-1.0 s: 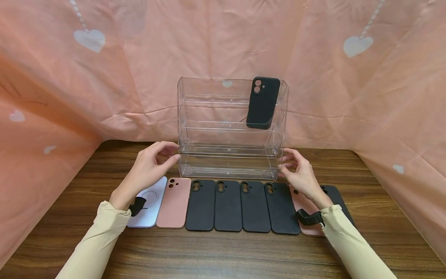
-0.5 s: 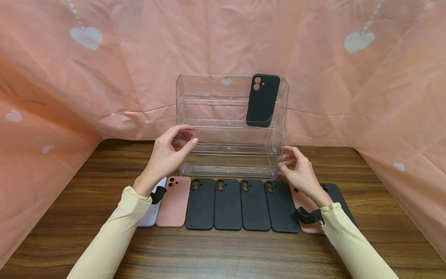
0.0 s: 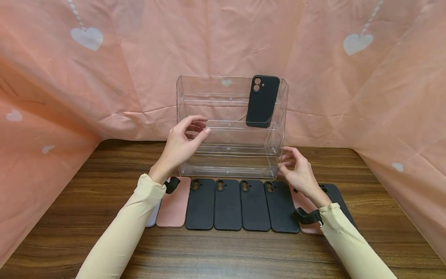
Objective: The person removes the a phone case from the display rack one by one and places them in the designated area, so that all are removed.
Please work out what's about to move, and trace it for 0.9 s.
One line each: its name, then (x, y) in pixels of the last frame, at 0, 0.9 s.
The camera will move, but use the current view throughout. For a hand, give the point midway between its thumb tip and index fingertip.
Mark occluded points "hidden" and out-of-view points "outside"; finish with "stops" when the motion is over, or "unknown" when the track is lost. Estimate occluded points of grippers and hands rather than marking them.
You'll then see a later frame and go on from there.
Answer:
left hand: (213, 125) (241, 107)

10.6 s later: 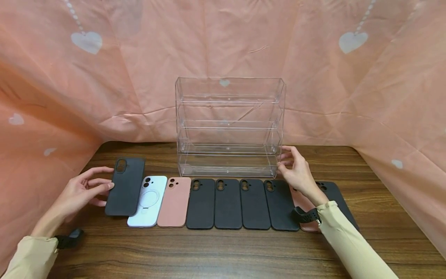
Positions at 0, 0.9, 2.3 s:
black phone case: (125, 187) (119, 197) (122, 201)
left hand: (118, 178) (114, 186) (123, 189)

